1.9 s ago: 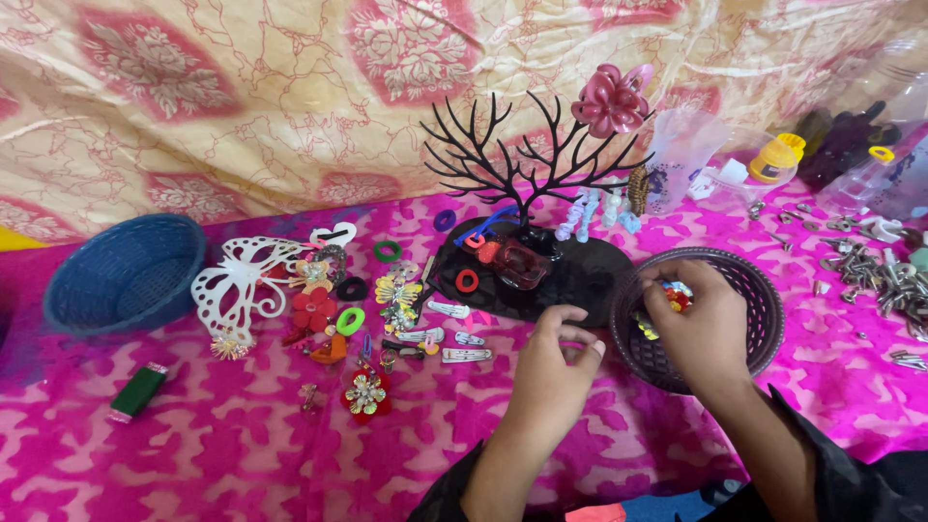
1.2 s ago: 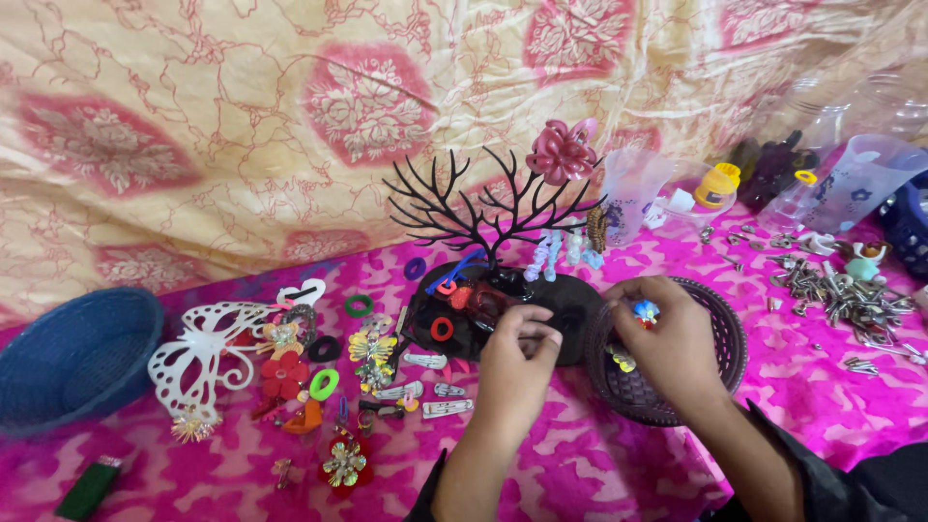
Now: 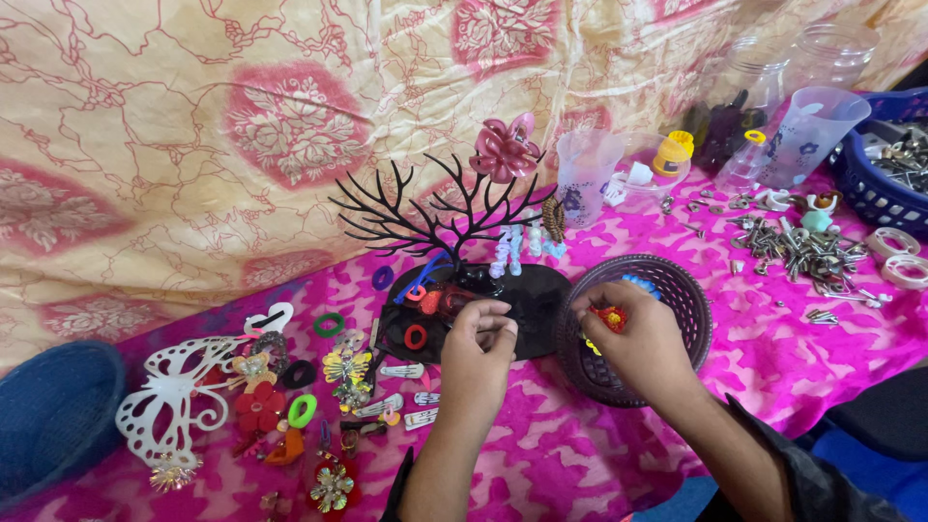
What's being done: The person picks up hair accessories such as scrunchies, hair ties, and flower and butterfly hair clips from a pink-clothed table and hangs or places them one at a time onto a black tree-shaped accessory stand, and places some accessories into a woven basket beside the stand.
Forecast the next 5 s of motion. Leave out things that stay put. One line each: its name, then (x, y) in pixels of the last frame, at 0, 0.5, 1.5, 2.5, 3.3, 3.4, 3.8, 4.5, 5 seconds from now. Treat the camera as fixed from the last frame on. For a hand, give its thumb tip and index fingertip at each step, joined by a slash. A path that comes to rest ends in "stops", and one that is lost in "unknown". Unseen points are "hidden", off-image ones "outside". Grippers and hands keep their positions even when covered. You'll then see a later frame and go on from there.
yellow butterfly hair clip: (347, 365) (347, 365) (347, 365) (347, 365) (347, 365) (347, 365) (347, 365) (347, 365) (344, 389)
left hand: (513, 326)/(507, 310) (484, 333)/(478, 316) (590, 430)/(562, 406) (417, 389)/(409, 369) (408, 395)/(403, 378) (397, 401)/(394, 390) (358, 405)/(356, 398) (358, 412)/(356, 397) (337, 426)/(324, 383)
right hand: (586, 318)/(586, 306) (556, 315)/(554, 301) (644, 407)/(635, 391) (483, 369)/(479, 356) (484, 372)/(481, 365) (483, 372)/(479, 366) (455, 397)/(454, 386) (412, 401)/(409, 380) (366, 403)/(364, 376)

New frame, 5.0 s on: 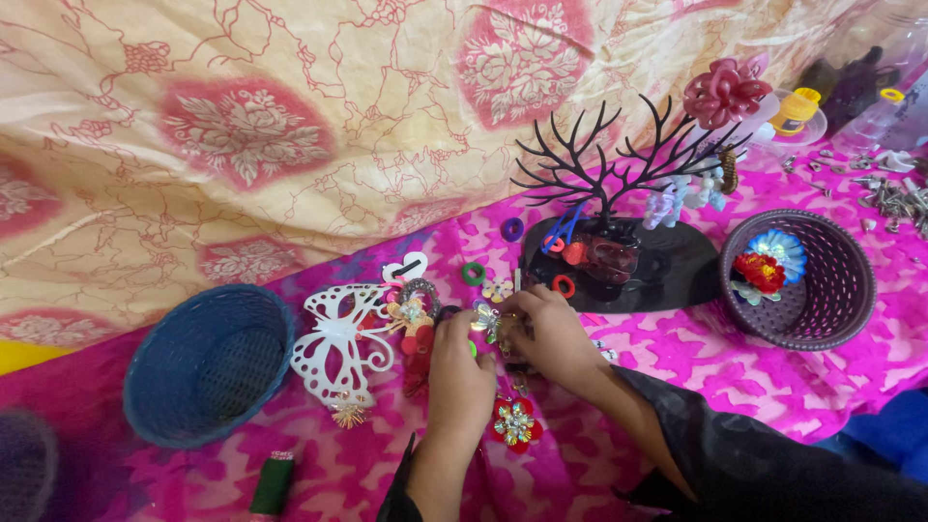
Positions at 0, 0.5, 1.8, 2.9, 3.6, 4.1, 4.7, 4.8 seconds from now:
yellow butterfly hair clip: (489, 320) (496, 309) (809, 270) (771, 286) (807, 295) stops
red flower hair clip: (760, 273) (760, 273) (760, 273) (760, 273) (766, 270) (774, 252) (722, 281) (713, 280)
left hand: (484, 354)/(472, 314) (485, 314)/(475, 306) (634, 299)/(636, 285) (693, 324)/(691, 305) (680, 316)/(676, 300) (706, 304)/(704, 287) (728, 273)/(714, 273) (719, 275)/(703, 270)
right hand: (510, 333)/(503, 310) (516, 315)/(515, 302) (821, 276)/(813, 266) (778, 292)/(769, 279) (765, 269)/(767, 259) (767, 266)/(773, 252) (766, 275)/(755, 259) (778, 264)/(772, 250)

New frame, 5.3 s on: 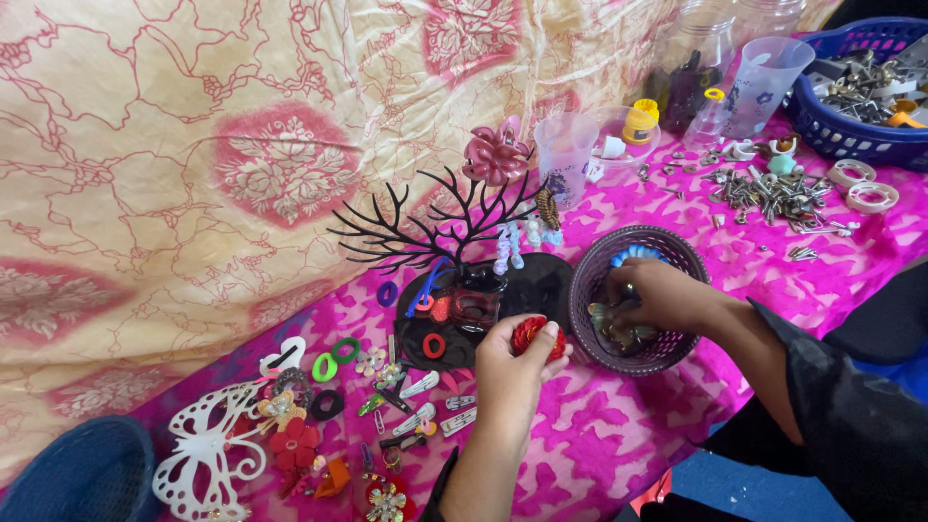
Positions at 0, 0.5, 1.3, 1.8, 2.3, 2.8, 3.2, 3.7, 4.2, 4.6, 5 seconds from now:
yellow butterfly hair clip: (634, 336) (634, 336) (624, 318) (645, 286) (649, 301) stops
iridescent butterfly hair clip: (606, 312) (633, 279) stops
red flower hair clip: (536, 338) (532, 339) (529, 340) (525, 338) (528, 336) (561, 328) (620, 284) (612, 295) stops
left hand: (551, 324)/(545, 319) (545, 326)/(541, 321) (541, 328)/(538, 323) (538, 326)/(535, 321) (543, 323)/(539, 315) (559, 314)/(549, 309) (534, 326)/(525, 311) (500, 363)/(489, 350) (388, 410)/(385, 394) (322, 431)/(322, 412) (327, 431)/(334, 417)
right hand: (619, 326)/(618, 299) (649, 277)/(644, 262) (637, 332)/(620, 303) (663, 280)/(653, 273) (657, 261)/(653, 248) (583, 329)/(570, 324) (643, 283)/(639, 274) (623, 286)/(614, 271) (609, 269)/(609, 257) (441, 384)/(434, 367) (348, 406)/(340, 382)

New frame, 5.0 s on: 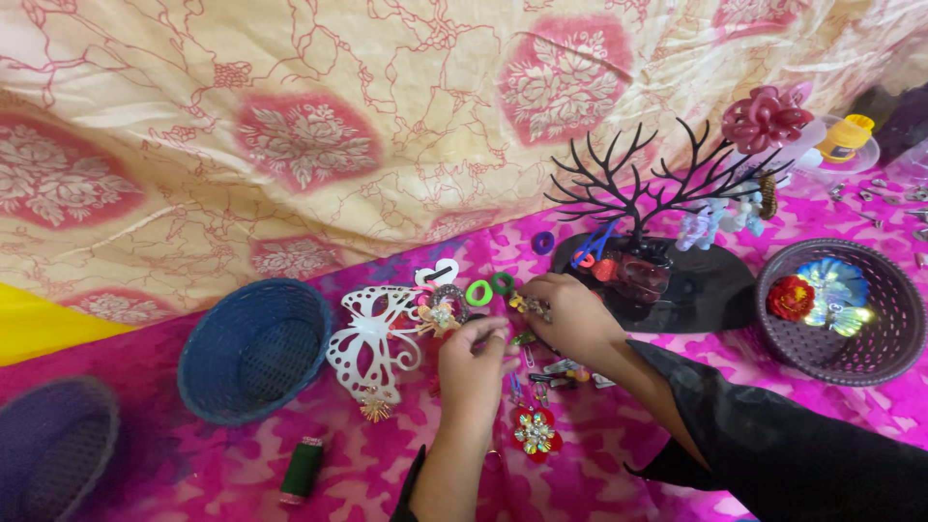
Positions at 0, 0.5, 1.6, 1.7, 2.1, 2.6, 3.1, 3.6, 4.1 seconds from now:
small jeweled flower hair clip: (528, 304) (536, 290) (745, 304) (788, 300) (842, 318) (829, 329) (844, 326) stops
left hand: (502, 333)/(506, 323) (498, 320)/(503, 311) (727, 325)/(725, 312) (736, 323)/(734, 312) (721, 313)/(727, 309) (698, 317)/(704, 313) (660, 312)/(660, 306) (541, 300)/(537, 289) (500, 332)/(490, 305)
right hand: (525, 317)/(521, 294) (542, 283)/(536, 274) (785, 305)/(766, 299) (827, 301)/(812, 298) (871, 310)/(866, 302) (855, 316)/(841, 305) (871, 279)/(864, 262) (659, 331)/(648, 314) (602, 334)/(595, 321)

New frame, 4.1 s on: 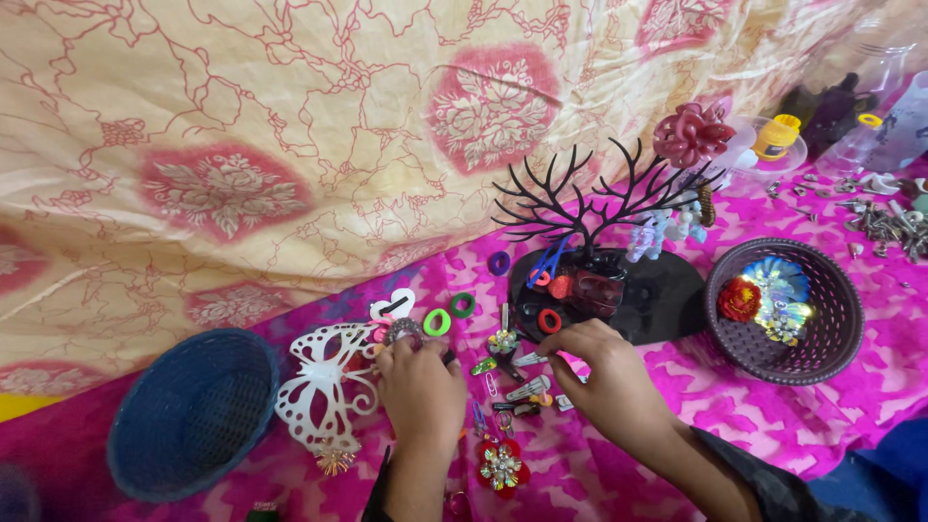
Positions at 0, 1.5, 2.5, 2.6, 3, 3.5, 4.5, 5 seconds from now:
dark spiral hair tie: (405, 332) (746, 214) (704, 203) (703, 202) (704, 205) (715, 201) stops
left hand: (454, 368)/(441, 341) (702, 310)/(698, 281) (649, 315)/(646, 292) (643, 315)/(638, 292) (616, 319)/(612, 297) (601, 320)/(595, 299) (573, 354)/(583, 318) (573, 349)/(584, 318)
right hand: (553, 363)/(545, 351) (749, 226)/(740, 228) (718, 218)/(720, 205) (716, 220)/(719, 202) (715, 213)/(723, 200) (727, 215)/(734, 209) (590, 266)/(597, 250) (592, 269)/(598, 253)

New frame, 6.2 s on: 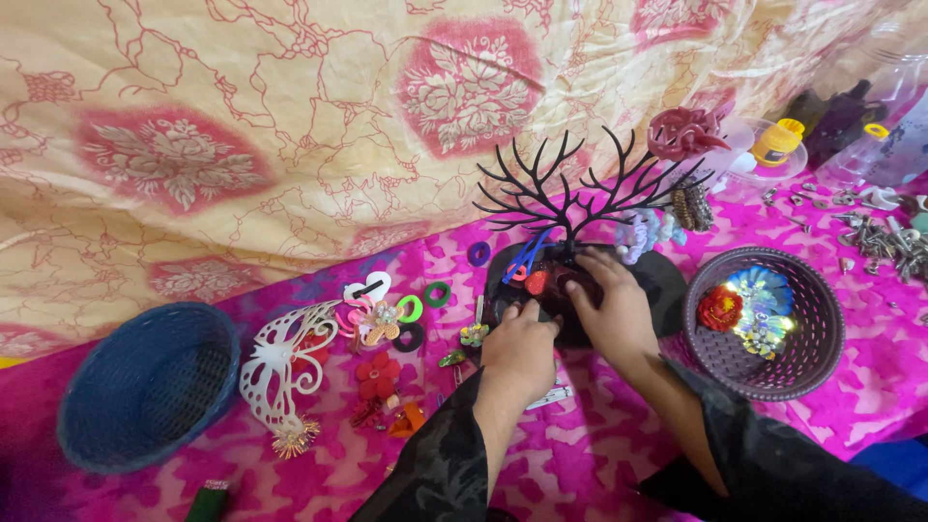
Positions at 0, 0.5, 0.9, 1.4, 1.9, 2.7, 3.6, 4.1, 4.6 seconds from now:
maroon claw clip: (576, 286) (587, 295) (586, 278) (619, 197) (636, 95) (616, 115) (604, 115) (615, 106) (626, 110)
left hand: (541, 350)/(561, 321) (563, 333)/(550, 292) (588, 279)/(567, 255) (612, 239)/(563, 196) (562, 354)/(561, 312) (560, 370)/(561, 316) stops
right hand: (573, 288)/(582, 259) (605, 293)/(598, 290) (618, 261)/(591, 261) (638, 198)/(621, 168) (647, 93)/(655, 54) (623, 119)/(603, 84) (601, 127)/(595, 75) (622, 104)/(611, 69) (627, 101)/(621, 72)

